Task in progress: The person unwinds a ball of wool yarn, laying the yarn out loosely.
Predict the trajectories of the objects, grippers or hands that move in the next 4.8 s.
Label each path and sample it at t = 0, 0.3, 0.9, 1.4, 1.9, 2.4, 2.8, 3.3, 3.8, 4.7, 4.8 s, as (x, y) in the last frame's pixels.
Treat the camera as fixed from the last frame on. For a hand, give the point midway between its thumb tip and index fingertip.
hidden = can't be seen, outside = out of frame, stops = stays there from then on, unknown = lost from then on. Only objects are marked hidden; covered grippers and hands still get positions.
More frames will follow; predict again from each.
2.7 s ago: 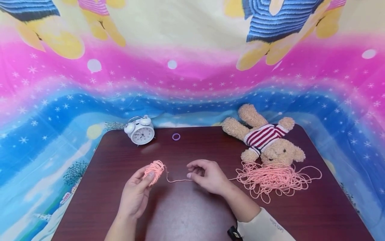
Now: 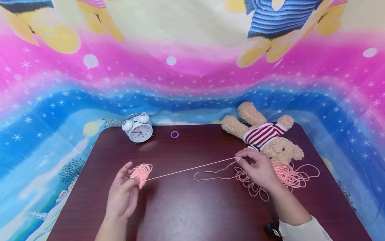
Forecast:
ball of pink yarn: (141, 174) (136, 174) (129, 173) (122, 174) (122, 180) (117, 176) (121, 175) (125, 174) (129, 173) (138, 172) (140, 172)
left hand: (133, 171) (129, 169) (122, 169) (116, 171) (111, 172) (105, 171) (109, 171) (114, 170) (118, 169) (128, 168) (130, 168)
right hand: (234, 157) (241, 159) (270, 158) (300, 158) (318, 161) (315, 165) (301, 166) (280, 160) (246, 160) (199, 166) (194, 167)

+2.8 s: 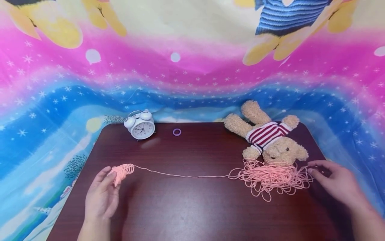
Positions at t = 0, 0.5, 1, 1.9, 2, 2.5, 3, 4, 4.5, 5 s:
ball of pink yarn: (123, 173) (127, 172) (131, 171) (140, 170) (142, 170) (150, 171) (155, 172) (144, 172) (139, 174) (137, 172)
left hand: (111, 169) (115, 168) (120, 167) (130, 166) (132, 166) (140, 168) (145, 169) (135, 168) (131, 170) (129, 169)
right hand: (305, 167) (284, 161) (249, 160) (201, 165) (196, 166) (176, 169) (166, 169) (188, 165) (205, 162) (220, 162)

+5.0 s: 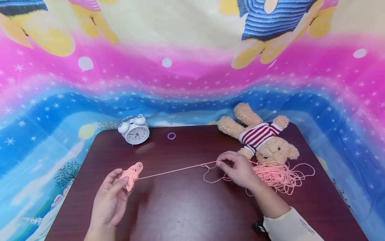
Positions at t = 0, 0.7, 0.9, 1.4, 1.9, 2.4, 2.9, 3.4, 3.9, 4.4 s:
ball of pink yarn: (132, 175) (134, 184) (132, 180) (125, 183) (116, 182) (115, 182) (117, 183) (122, 181) (125, 180) (134, 179)
left hand: (123, 173) (120, 177) (117, 176) (109, 175) (99, 175) (95, 176) (99, 176) (104, 174) (108, 172) (119, 171)
right hand: (214, 163) (240, 153) (250, 152) (278, 150) (311, 155) (317, 165) (286, 172) (271, 168) (245, 165) (220, 166)

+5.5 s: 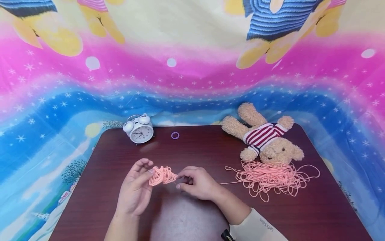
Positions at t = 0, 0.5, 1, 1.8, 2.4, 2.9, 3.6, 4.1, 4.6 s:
ball of pink yarn: (162, 176) (159, 176) (149, 176) (138, 174) (131, 175) (122, 176) (108, 175) (113, 176) (121, 174)
left hand: (148, 166) (145, 166) (134, 167) (122, 167) (114, 168) (106, 169) (90, 169) (96, 168) (105, 167)
right hand: (174, 182) (179, 179) (196, 174) (229, 170) (264, 171) (299, 171) (317, 176) (291, 170) (247, 169)

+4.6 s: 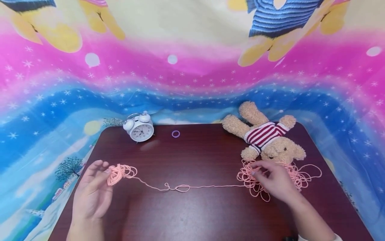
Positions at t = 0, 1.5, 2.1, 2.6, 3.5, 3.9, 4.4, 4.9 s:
ball of pink yarn: (121, 173) (122, 174) (116, 175) (108, 176) (79, 179) (82, 178) (91, 177) (96, 176)
left hand: (104, 166) (105, 167) (99, 168) (91, 169) (61, 175) (64, 175) (72, 173) (78, 171)
right hand: (248, 169) (204, 187) (230, 182) (266, 172) (312, 165) (332, 167) (312, 165) (299, 160)

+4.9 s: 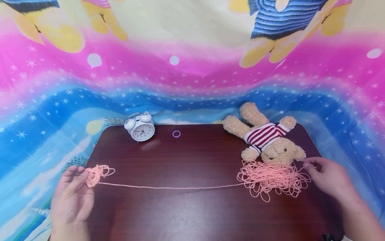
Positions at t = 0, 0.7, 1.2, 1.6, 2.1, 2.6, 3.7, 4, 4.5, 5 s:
ball of pink yarn: (97, 175) (109, 174) (118, 172) (130, 172) (143, 172) (156, 169) (156, 164) (147, 163) (140, 165) (134, 168)
left hand: (80, 170) (92, 167) (103, 164) (116, 164) (130, 164) (145, 164) (147, 163) (140, 162) (132, 163) (126, 164)
right hand: (300, 161) (263, 157) (242, 158) (226, 163) (205, 169) (178, 178) (171, 185) (180, 184) (200, 180) (224, 174)

